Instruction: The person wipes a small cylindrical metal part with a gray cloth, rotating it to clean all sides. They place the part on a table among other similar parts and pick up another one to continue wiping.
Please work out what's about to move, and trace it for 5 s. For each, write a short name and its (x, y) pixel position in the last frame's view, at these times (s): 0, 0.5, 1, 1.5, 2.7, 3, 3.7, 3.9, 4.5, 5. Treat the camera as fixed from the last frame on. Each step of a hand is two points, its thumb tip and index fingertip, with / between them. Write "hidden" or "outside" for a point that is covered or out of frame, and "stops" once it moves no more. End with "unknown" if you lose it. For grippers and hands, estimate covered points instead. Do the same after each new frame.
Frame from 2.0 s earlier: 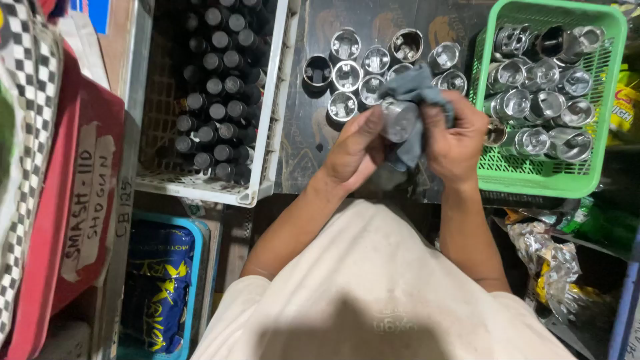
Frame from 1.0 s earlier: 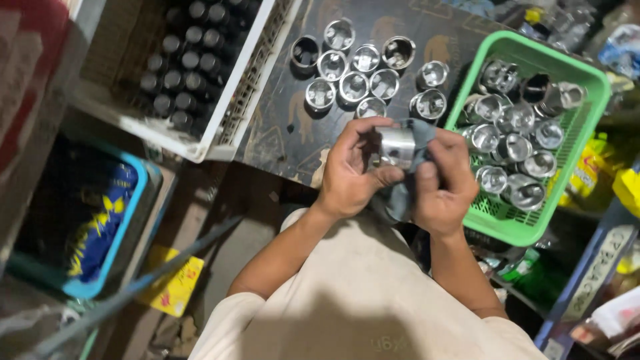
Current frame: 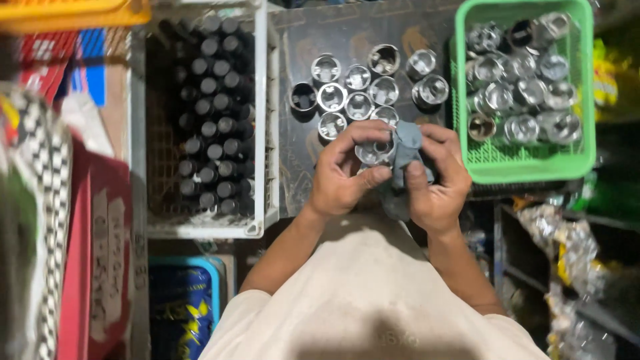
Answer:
silver metal piston: (374, 148) (372, 159) (433, 146) (409, 136) (349, 87) (342, 83) (324, 88) (317, 79) (316, 75) (315, 68)
gray cloth: (404, 160) (404, 175) (457, 158) (427, 163) (363, 130) (359, 129) (335, 134) (333, 128) (327, 119) (321, 111)
left hand: (396, 175)/(390, 136) (393, 184)/(388, 122) (441, 145)/(435, 112) (424, 161)/(395, 117) (354, 114)/(354, 57) (351, 105)/(346, 49) (335, 116)/(330, 57) (324, 96)/(321, 51) (327, 97)/(322, 43) (315, 82)/(326, 39)
right hand: (409, 164)/(405, 138) (384, 191)/(397, 145) (470, 137)/(453, 143) (434, 139)/(421, 127) (353, 110)/(359, 99) (369, 80)/(363, 98) (349, 89)/(351, 107) (342, 82)/(343, 94) (332, 78)/(338, 88) (339, 71)/(341, 83)

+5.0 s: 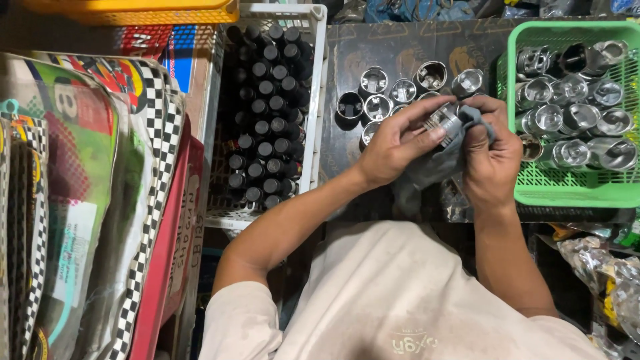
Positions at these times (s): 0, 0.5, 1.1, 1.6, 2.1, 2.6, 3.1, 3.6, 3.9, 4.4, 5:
silver metal piston: (444, 123) (444, 125) (444, 122) (447, 127) (444, 127) (436, 121) (437, 121) (437, 126) (435, 133) stops
gray cloth: (437, 160) (445, 159) (439, 160) (443, 159) (440, 167) (432, 161) (430, 159) (438, 167) (434, 172) stops
left hand: (448, 137)/(455, 98) (444, 142)/(451, 103) (444, 141)/(448, 102) (444, 144)/(451, 108) (435, 117)/(447, 101) (447, 142)/(445, 96) (438, 139)/(441, 98) (435, 145)/(437, 99) (438, 156)/(435, 104) (434, 149)/(439, 108) (442, 152)/(447, 102)
right hand: (471, 129)/(458, 137) (467, 126)/(455, 126) (452, 143)/(454, 139) (472, 131)/(460, 144) (462, 134)/(452, 136) (441, 143)/(449, 143) (454, 130)/(444, 131) (467, 125)/(442, 130) (466, 126)/(451, 137) (462, 128)/(443, 137) (455, 132)/(450, 147)

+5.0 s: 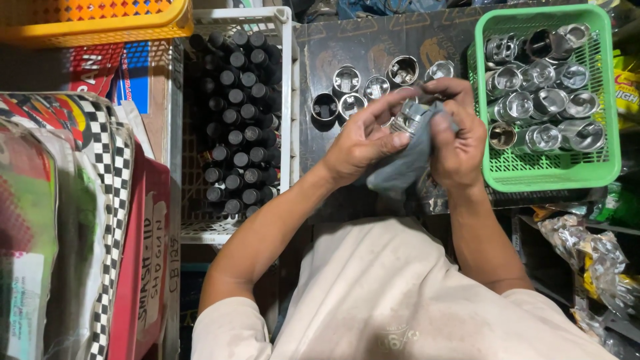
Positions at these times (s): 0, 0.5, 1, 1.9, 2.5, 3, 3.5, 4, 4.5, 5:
silver metal piston: (410, 118) (415, 123) (411, 116) (419, 119) (413, 111) (418, 112) (399, 109) (396, 116) (400, 114) (407, 118)
gray cloth: (408, 158) (418, 163) (413, 162) (417, 166) (432, 138) (423, 154) (417, 126) (417, 123) (422, 121) (429, 119)
left hand: (418, 139)/(422, 84) (421, 150)/(419, 89) (420, 144)/(408, 89) (425, 146)/(416, 94) (405, 120)/(403, 93) (419, 133)/(410, 98) (407, 123)/(400, 97) stops
right hand: (431, 116)/(427, 131) (444, 112)/(425, 125) (447, 103)/(420, 114) (439, 105)/(428, 118) (476, 94)/(448, 82) (442, 101)/(446, 97) (417, 118)/(435, 90) (412, 127)/(422, 106) (418, 124)/(421, 118) (435, 118)/(426, 120)

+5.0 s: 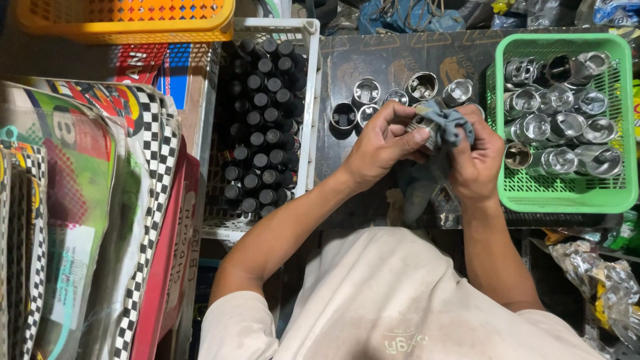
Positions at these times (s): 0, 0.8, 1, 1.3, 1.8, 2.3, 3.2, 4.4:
silver metal piston: (424, 129) (412, 116) (415, 120) (416, 121) (415, 116) (417, 119) (426, 129) (419, 123)
left hand: (425, 131)/(419, 111) (419, 123)/(411, 102) (426, 130)/(417, 104) (417, 121)/(415, 104) (421, 123)/(416, 102) (427, 129)/(419, 103) (436, 150)/(426, 102) (406, 112)/(419, 107)
right hand: (451, 130)/(442, 133) (426, 132)/(427, 117) (437, 128)/(431, 130) (432, 133)/(431, 128) (428, 134)/(433, 132) (440, 130)/(436, 134) (450, 122)/(436, 133) (435, 120)/(430, 124)

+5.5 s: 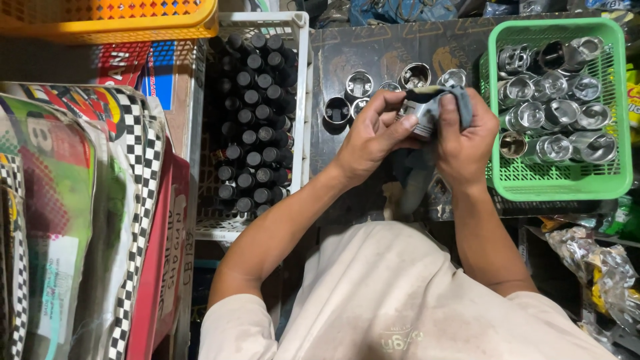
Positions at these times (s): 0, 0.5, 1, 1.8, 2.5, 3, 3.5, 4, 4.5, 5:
silver metal piston: (420, 114) (415, 113) (426, 113) (420, 112) (417, 107) (417, 106) (408, 105) (409, 102) (412, 105) (416, 103)
gray cloth: (445, 115) (440, 118) (451, 115) (446, 119) (444, 117) (445, 111) (435, 111) (434, 110) (435, 114) (433, 127)
left hand: (412, 117)/(412, 94) (420, 118)/(416, 88) (417, 111)/(416, 88) (423, 121)/(417, 82) (420, 126)/(417, 85) (424, 133)/(419, 83) (416, 120)/(414, 80) (415, 124)/(414, 75) (415, 124)/(417, 76) (414, 118)/(416, 74)
right hand: (445, 99)/(437, 111) (425, 119)/(430, 110) (440, 112)/(445, 96) (448, 101)/(430, 106) (434, 111)/(437, 101) (432, 105)/(439, 95) (426, 119)/(426, 94) (426, 116)/(429, 93) (432, 109)/(430, 97) (442, 98)/(435, 100)

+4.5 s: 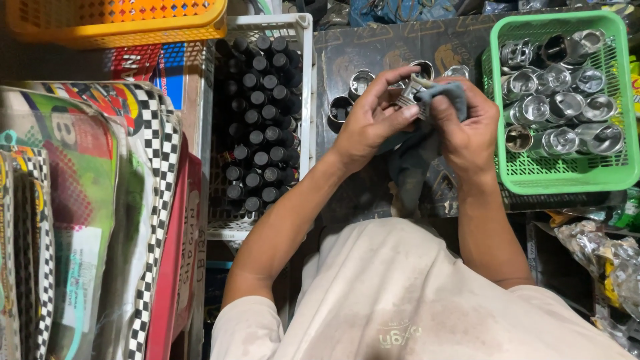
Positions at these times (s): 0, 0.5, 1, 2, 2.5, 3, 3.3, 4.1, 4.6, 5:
silver metal piston: (413, 97) (416, 96) (402, 88) (405, 89) (413, 96) (401, 93) (398, 88) (396, 90) (406, 94) (411, 92)
gray cloth: (436, 106) (433, 120) (432, 102) (430, 97) (442, 84) (423, 94) (423, 96) (419, 98) (431, 84) (435, 79)
left hand: (416, 116)/(417, 68) (415, 110)/(416, 67) (409, 103)/(414, 65) (405, 101)/(418, 67) (406, 100)/(418, 66) (400, 97)/(414, 68) (406, 102)/(410, 66) (396, 94)/(412, 76) (398, 90)/(419, 88) (399, 90)/(416, 82)
right hand: (432, 101)/(430, 89) (442, 89)/(435, 92) (424, 105)/(430, 91) (420, 110)/(425, 78) (437, 90)/(442, 70) (411, 110)/(422, 80) (411, 109)/(419, 81) (402, 111)/(418, 87) (418, 96)/(429, 82) (417, 94)/(430, 79)

